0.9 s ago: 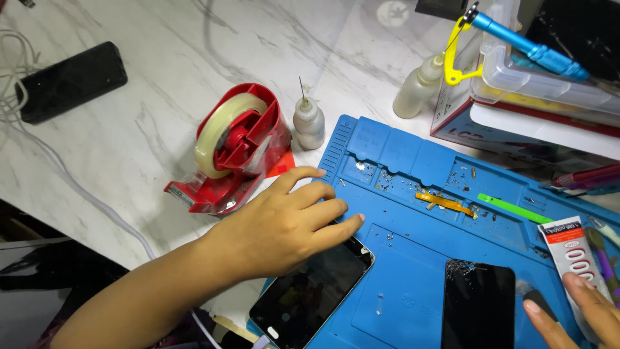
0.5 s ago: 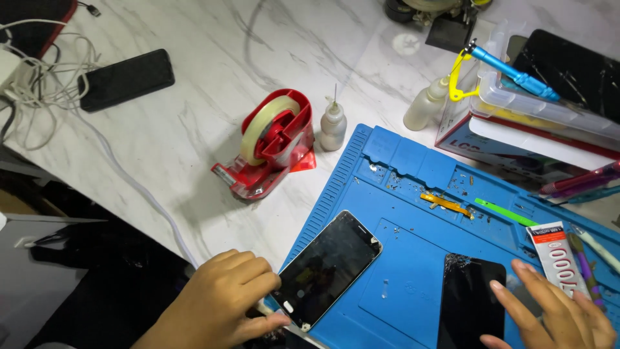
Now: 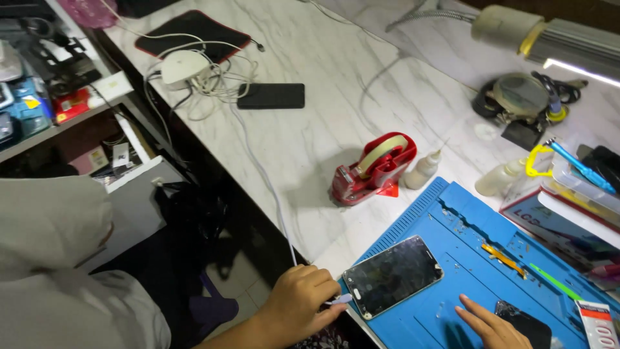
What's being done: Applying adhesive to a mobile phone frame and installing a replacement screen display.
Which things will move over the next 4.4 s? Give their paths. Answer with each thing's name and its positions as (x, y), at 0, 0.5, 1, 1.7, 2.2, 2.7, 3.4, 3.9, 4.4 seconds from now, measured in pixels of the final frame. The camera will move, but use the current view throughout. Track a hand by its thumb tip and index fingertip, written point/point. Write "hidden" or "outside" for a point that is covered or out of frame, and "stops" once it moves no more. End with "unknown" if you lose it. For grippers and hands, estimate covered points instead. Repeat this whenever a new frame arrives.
silver-edged smartphone with home button: (392, 276) (383, 269) (375, 262) (373, 262) (374, 264) (373, 265) (368, 241) (356, 207) (355, 210)
pale lavender charging cable: (266, 179) (255, 169) (279, 153) (283, 153) (283, 155) (279, 154) (277, 148) stops
left hand: (345, 307)/(332, 300) (328, 272)/(325, 268) (323, 255)/(325, 245) (325, 261)/(325, 254) (324, 267)/(323, 257) (319, 257)/(321, 258) (336, 268)/(343, 228) (326, 230)/(339, 194) (328, 238)/(336, 200)
right hand: (465, 344)/(456, 300) (425, 287)/(425, 255) (425, 283)/(422, 258) (423, 281)/(419, 253) (424, 282)/(426, 243) (423, 278)/(418, 254) (422, 248)/(420, 223) (408, 225)/(407, 197) (429, 250)/(431, 215)

